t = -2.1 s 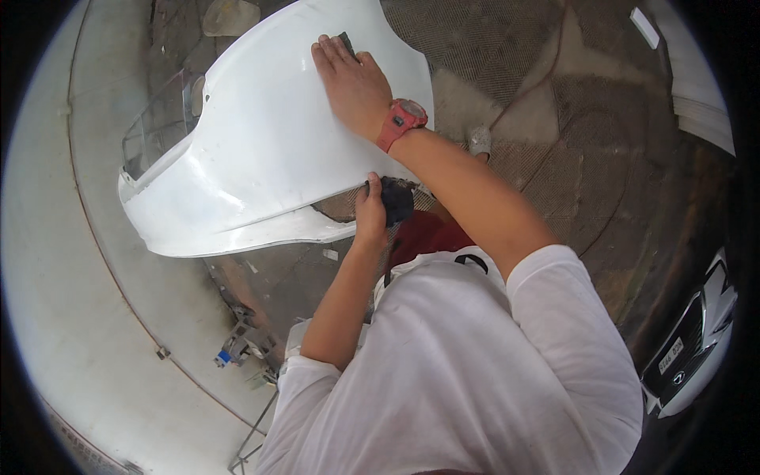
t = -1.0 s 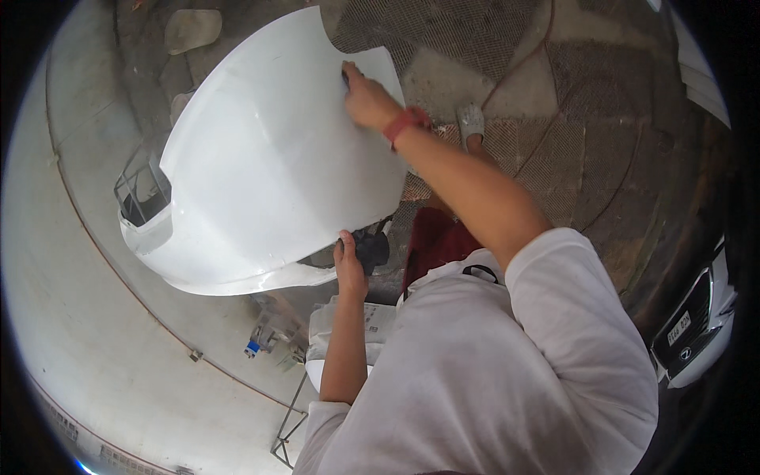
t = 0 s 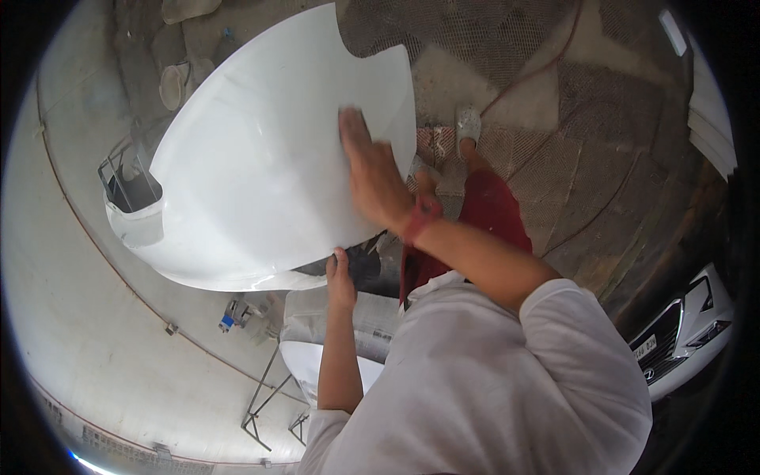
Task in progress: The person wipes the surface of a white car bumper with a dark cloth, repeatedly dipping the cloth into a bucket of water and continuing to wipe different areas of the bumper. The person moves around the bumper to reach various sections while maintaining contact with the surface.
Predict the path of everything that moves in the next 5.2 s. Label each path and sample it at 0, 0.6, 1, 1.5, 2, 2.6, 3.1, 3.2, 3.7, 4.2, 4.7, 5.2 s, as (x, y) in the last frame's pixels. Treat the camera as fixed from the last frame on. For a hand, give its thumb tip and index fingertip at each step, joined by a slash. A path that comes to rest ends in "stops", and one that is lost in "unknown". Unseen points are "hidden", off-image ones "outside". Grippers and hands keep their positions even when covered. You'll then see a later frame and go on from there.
dark cloth: (362, 265) (360, 263) (359, 269) (359, 276) (363, 284) (363, 283) (363, 275) (365, 275) (365, 259) (375, 236) (385, 228) (381, 226)
small dark piece of sandpaper: (347, 122) (347, 77) (375, 52) (352, 60) (397, 51) (370, 56) (341, 22) (348, 56) (348, 136) (310, 109) (295, 187) (309, 124)
left hand: (334, 247)/(347, 242) (330, 245)/(343, 240) (330, 251)/(341, 247) (329, 262)/(337, 257) (328, 271)/(340, 268) (328, 271)/(339, 265) (330, 261)/(343, 257) (333, 260)/(345, 256) (337, 243)/(343, 244) (347, 221)/(360, 215) (359, 209)/(370, 203) (354, 214)/(371, 210)
right hand: (359, 150)/(346, 102) (360, 102)/(353, 61) (386, 60)/(366, 48) (376, 77)/(353, 58) (406, 62)/(392, 51) (387, 75)/(367, 55) (338, 30)/(329, 16) (352, 65)/(341, 39) (360, 149)/(346, 107) (327, 146)/(300, 109) (318, 204)/(286, 182) (323, 149)/(294, 118)

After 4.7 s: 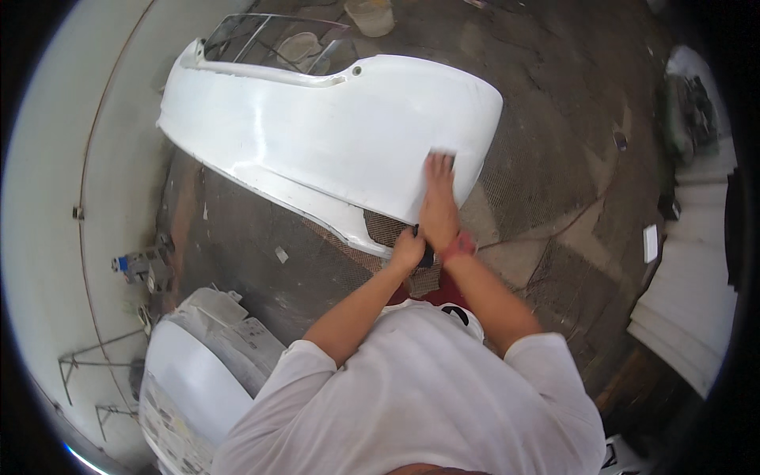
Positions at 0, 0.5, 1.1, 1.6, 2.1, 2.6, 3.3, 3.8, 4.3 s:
dark cloth: (424, 252) (435, 243) (425, 255) (287, 302) (248, 270) (218, 243) (191, 133) (187, 127) (176, 134)
small dark piece of sandpaper: (443, 162) (483, 142) (518, 216) (368, 188) hidden hidden hidden hidden hidden
left hand: (427, 221)/(422, 230) (432, 217)/(428, 231) (422, 230)/(431, 231) (267, 289)/(282, 283) (300, 343)/(313, 355) (211, 228)/(220, 234) (181, 118)/(198, 123) (179, 110)/(194, 115) (174, 119)/(187, 123)
right hand: (441, 184)/(445, 153) (472, 160)/(480, 132) (520, 224)/(525, 203) (372, 179)/(373, 171) (211, 156)/(219, 139) (210, 52)/(222, 47) (253, 30)/(281, 36) (235, 35)/(266, 35) (230, 28)/(251, 24)

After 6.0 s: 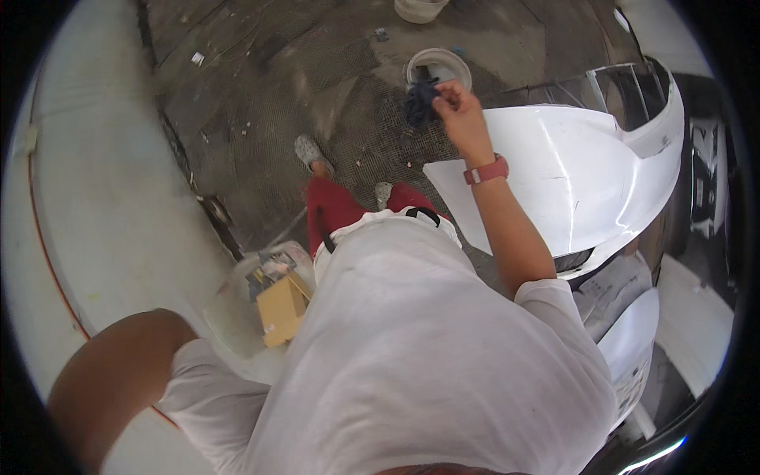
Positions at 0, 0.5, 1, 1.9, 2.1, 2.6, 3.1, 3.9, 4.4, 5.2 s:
dark cloth: (422, 102) (453, 64) (444, 78) (432, 93) (442, 68) (489, 52) (596, 139) (646, 189) (648, 172) (616, 230)
right hand: (433, 100)/(434, 90) (467, 74)/(471, 72) (447, 87)/(451, 89) (433, 88)/(434, 92) (439, 69)/(444, 72) (499, 68)/(496, 63) (602, 188)/(616, 161) (671, 193)/(658, 194) (643, 159)/(650, 176) (628, 231)/(615, 244)

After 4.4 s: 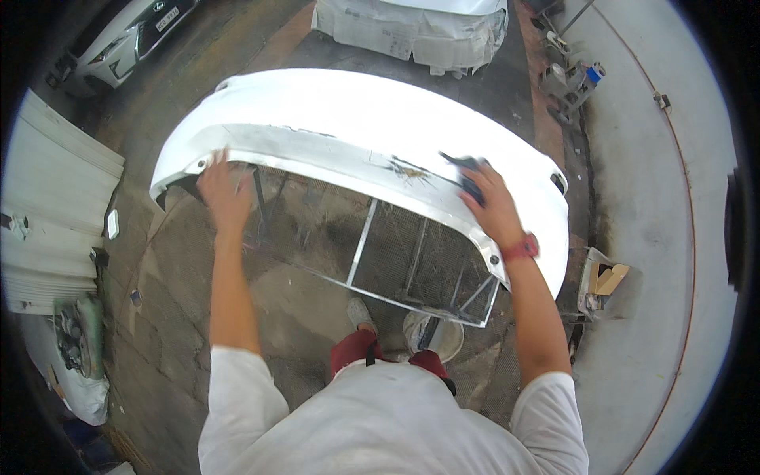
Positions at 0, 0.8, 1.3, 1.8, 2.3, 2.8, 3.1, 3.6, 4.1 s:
dark cloth: (470, 178) (506, 155) (275, 83) (387, 126) (388, 175) (519, 249) (451, 216) (293, 128) (194, 143)
left hand: (244, 173)/(224, 149) (255, 408)/(254, 414) (155, 281)/(151, 276) (201, 134)/(202, 116) (256, 133)/(262, 109) (254, 135)/(258, 109) (305, 154)/(300, 121) (295, 146)/(300, 120) (160, 192)/(153, 185)
right hand: (462, 195)/(467, 170) (502, 143)/(508, 141) (264, 87)/(274, 89) (378, 132)/(389, 128) (373, 161)/(406, 188) (532, 252)/(524, 243) (473, 206)/(465, 202) (281, 104)/(297, 105) (188, 169)/(183, 146)

